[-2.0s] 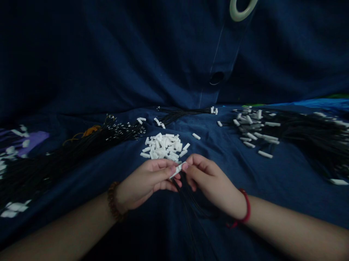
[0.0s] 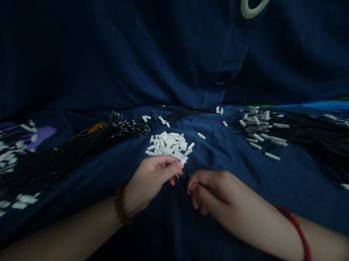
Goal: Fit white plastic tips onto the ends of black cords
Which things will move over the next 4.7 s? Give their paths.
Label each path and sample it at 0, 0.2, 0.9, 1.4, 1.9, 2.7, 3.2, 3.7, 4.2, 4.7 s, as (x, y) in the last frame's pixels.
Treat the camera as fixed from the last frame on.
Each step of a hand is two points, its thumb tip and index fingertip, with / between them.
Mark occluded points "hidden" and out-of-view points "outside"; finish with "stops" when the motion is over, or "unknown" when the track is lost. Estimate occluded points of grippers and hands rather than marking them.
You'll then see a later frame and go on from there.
left hand: (184, 165)/(185, 166) (183, 165)/(184, 166) (183, 166)/(185, 168) (184, 168)/(186, 164) (185, 169)/(188, 170) (182, 163)/(184, 167) (178, 170)/(181, 170) (186, 170)/(186, 168) stops
right hand: (197, 189)/(189, 200) (196, 191)/(185, 198) (188, 190)/(183, 201) (186, 191)/(180, 202) (193, 195)/(188, 198) (198, 208)/(185, 198) unknown

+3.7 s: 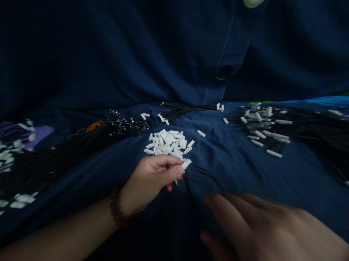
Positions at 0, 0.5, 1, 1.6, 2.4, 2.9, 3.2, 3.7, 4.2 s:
left hand: (184, 168)/(184, 166) (185, 168)/(186, 165) (184, 170)/(186, 170) (188, 173)/(189, 173) (187, 171)/(189, 169) (186, 169)/(188, 167) (186, 169)/(188, 168) (187, 169)/(188, 168) (185, 171)/(185, 171)
right hand: (210, 223)/(205, 221) (188, 210)/(189, 227) (188, 190)/(185, 201) (191, 198)/(188, 200) (191, 197)/(187, 208) (190, 193)/(181, 200) (193, 195)/(188, 200) (192, 200)/(185, 208) (190, 198)/(180, 196)

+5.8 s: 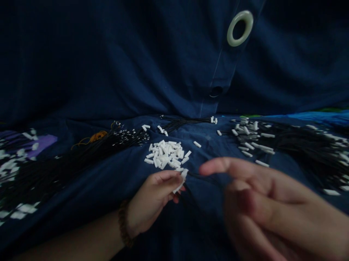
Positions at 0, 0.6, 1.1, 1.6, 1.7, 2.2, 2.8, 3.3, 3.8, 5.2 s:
bunch of black cords with white tips: (183, 181) (184, 184) (184, 186) (186, 186) (187, 187) (190, 192) (192, 194) (191, 190) (184, 179) (181, 178)
left hand: (184, 177)/(187, 183) (183, 179)/(187, 183) (184, 180)/(187, 184) (186, 184)/(190, 186) (186, 184)/(191, 186) (191, 189)/(195, 187) (194, 191)/(199, 201) (193, 189)/(201, 197) (184, 178)/(188, 182) (182, 175)/(186, 179)
right hand: (218, 188)/(201, 195) (214, 194)/(210, 200) (212, 198)/(211, 206) (214, 211)/(214, 224) (214, 211)/(214, 223) (205, 205)/(205, 215) (201, 205)/(203, 221) (199, 201)/(201, 214) (218, 218)/(213, 216) unknown

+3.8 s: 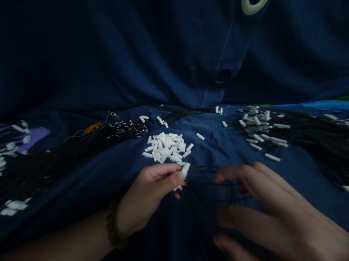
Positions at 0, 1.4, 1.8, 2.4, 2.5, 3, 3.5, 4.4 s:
bunch of black cords with white tips: (185, 175) (181, 174) (184, 177) (188, 184) (189, 185) (189, 184) (189, 185) (187, 179)
left hand: (186, 175)/(190, 179) (183, 170)/(187, 175) (185, 174)/(189, 181) (190, 179)/(195, 188) (190, 180)/(195, 189) (190, 180)/(196, 189) (190, 181)/(198, 185) (187, 176)/(191, 180)

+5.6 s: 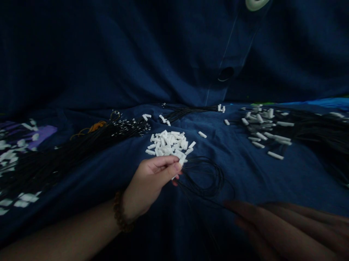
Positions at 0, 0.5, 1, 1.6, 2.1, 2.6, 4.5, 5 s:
bunch of black cords with white tips: (182, 167) (179, 167) (183, 171) (187, 178) (188, 179) (189, 179) (177, 165) (176, 165)
left hand: (182, 164)/(185, 163) (182, 163)/(186, 170) (185, 167)/(190, 175) (188, 173)/(192, 182) (190, 174)/(195, 180) (190, 174)/(195, 177) (179, 160)/(182, 163) (178, 159)/(183, 164)

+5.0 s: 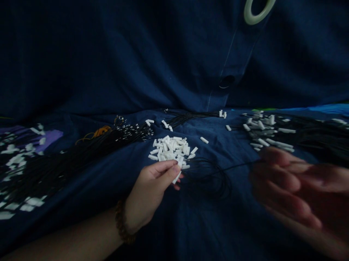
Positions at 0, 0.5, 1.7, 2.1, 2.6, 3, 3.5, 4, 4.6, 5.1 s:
bunch of black cords with white tips: (179, 171) (189, 184) (192, 189) (190, 187) (191, 186) (192, 188) (193, 189) (196, 191) (181, 171) (178, 171)
left hand: (181, 166)/(186, 170) (191, 179)/(196, 188) (194, 183)/(198, 190) (191, 181)/(196, 183) (191, 181)/(195, 183) (192, 183)/(197, 191) (194, 185)/(198, 182) (197, 187)/(201, 186) (181, 166)/(185, 171) (178, 165)/(182, 171)

